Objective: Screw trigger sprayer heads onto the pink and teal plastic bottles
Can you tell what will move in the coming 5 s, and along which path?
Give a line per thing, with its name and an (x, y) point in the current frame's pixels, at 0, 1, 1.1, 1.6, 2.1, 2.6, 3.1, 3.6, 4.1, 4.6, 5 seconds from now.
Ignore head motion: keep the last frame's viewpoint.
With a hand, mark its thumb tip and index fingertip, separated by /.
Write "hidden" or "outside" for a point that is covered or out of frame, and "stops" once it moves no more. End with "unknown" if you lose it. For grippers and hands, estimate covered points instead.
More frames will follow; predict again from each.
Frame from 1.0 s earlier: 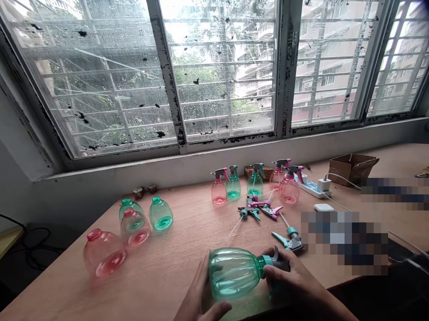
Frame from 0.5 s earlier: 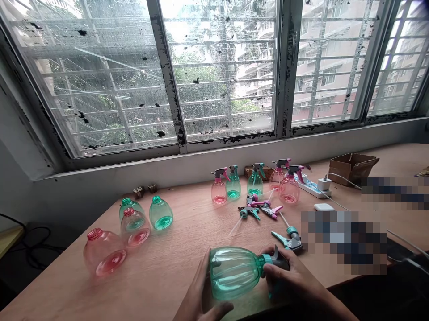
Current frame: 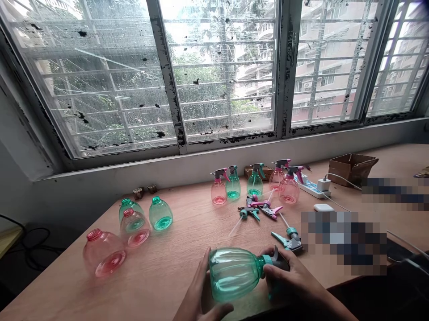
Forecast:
left hand: (226, 303)/(210, 248) (224, 299)/(211, 250) (224, 297)/(209, 247) (223, 297)/(209, 247) (226, 303)/(210, 249) (217, 290)/(207, 246) (223, 300)/(209, 248) (223, 301)/(209, 248) (223, 294)/(213, 249) (224, 294)/(214, 249) (224, 298)/(212, 249)
right hand: (262, 266)/(261, 261) (264, 263)/(263, 258) (264, 263)/(263, 258) (265, 265)/(265, 260) (265, 261)/(265, 258) (264, 262)/(264, 258) (264, 263)/(265, 260) (265, 262)/(263, 259) (265, 262)/(263, 259) (265, 256)/(265, 254) (266, 257)/(263, 253)

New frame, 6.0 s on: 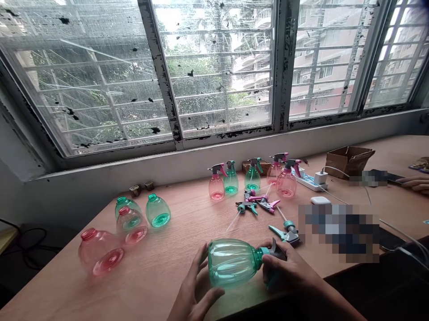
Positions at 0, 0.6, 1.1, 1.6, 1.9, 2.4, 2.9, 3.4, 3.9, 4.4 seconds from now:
left hand: (218, 284)/(208, 246) (216, 283)/(212, 248) (221, 287)/(213, 247) (220, 287)/(209, 245) (221, 293)/(212, 256) (222, 295)/(211, 252) (223, 290)/(209, 248) (226, 293)/(207, 246) (225, 291)/(208, 246) (226, 291)/(212, 250)
right hand: (261, 257)/(258, 251) (264, 253)/(261, 250) (262, 254)/(262, 253) (263, 256)/(263, 255) (262, 255)/(262, 253) (262, 255)/(261, 253) (262, 263)/(258, 252) (261, 268)/(256, 255) (259, 267)/(257, 257) (261, 262)/(260, 262)

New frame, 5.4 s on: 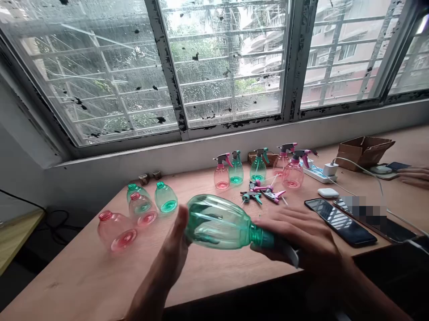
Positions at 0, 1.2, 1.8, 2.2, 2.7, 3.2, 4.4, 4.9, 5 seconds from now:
teal spray bottle with grey trigger head: (227, 225) (207, 210) (205, 221) (212, 210) (218, 216) (207, 222) (215, 211) (209, 218) (211, 220)
left hand: (185, 204)/(212, 203) (194, 216)/(177, 182) (164, 217)/(180, 192) (207, 255)/(178, 187) (203, 239)/(193, 196) (184, 234)/(180, 188) (213, 250)/(179, 194) (195, 238)/(181, 190) (205, 250)/(175, 192)
right hand: (257, 247)/(248, 227) (235, 211)/(235, 217) (236, 234)/(234, 215) (248, 210)/(246, 204) (250, 226)/(249, 205) (247, 247)/(248, 221) (253, 212)/(255, 209) (241, 228)/(244, 217) (246, 218)/(248, 219)

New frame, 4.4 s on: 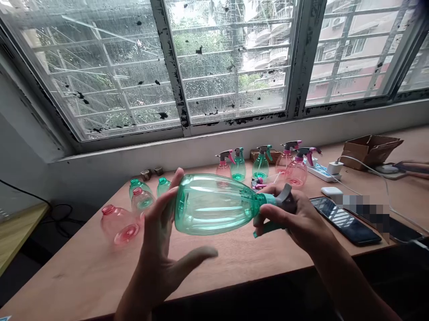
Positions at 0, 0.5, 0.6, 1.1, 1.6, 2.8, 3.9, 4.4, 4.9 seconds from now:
teal spray bottle with grey trigger head: (221, 205) (214, 213) (217, 214) (208, 209) (200, 234) (222, 209) hidden (233, 179) (233, 179)
teal plastic bottle: (163, 187) (163, 187) (163, 187) (163, 187) (163, 187) (163, 187) (163, 187) (163, 187) (198, 210)
teal and grey trigger sprayer head: (253, 194) (253, 194) (253, 194) (253, 194) (253, 194) (253, 194) (253, 194) (252, 192) (247, 206)
left hand: (218, 245)/(184, 188) (199, 233)/(185, 184) (208, 244)/(179, 185) (191, 216)/(181, 186) (145, 228)/(186, 186) (211, 234)/(204, 194) unknown
right hand: (258, 207)/(259, 205) (245, 223)/(249, 213) (251, 213)/(252, 215) (237, 234)/(240, 212) (237, 277)/(236, 233) (267, 207)/(257, 193) (254, 248)/(249, 234) (254, 203)/(252, 195) (246, 211)/(238, 202)

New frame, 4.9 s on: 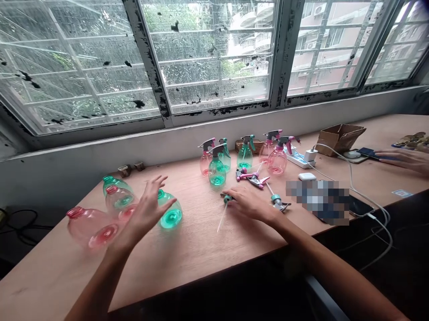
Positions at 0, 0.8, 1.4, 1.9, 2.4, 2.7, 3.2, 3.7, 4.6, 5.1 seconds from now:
teal plastic bottle: (169, 210) (190, 233) (190, 233) (199, 234) (205, 236) (205, 239) (201, 246) (202, 244) (207, 237) (209, 236)
teal and grey trigger sprayer head: (230, 198) (249, 198) (264, 194) (245, 224) (249, 225) (249, 226) (247, 230) (248, 230) (248, 225) (249, 223)
left hand: (175, 197)/(169, 178) (201, 243)/(187, 217) (201, 247)/(189, 222) (206, 249)/(197, 218) (211, 256)/(198, 219) (202, 248)/(192, 218) (195, 249)/(192, 219) (209, 271)/(193, 219) (205, 255)/(193, 218) (206, 257)/(191, 216)
right hand: (229, 203)/(222, 195) (247, 203)/(246, 190) (259, 199)/(266, 184) (235, 227)/(236, 220) (239, 231)/(236, 221) (237, 234)/(237, 225) (237, 234)/(236, 229) (236, 236)/(236, 229) (237, 229)/(237, 224) (238, 228)/(238, 222)

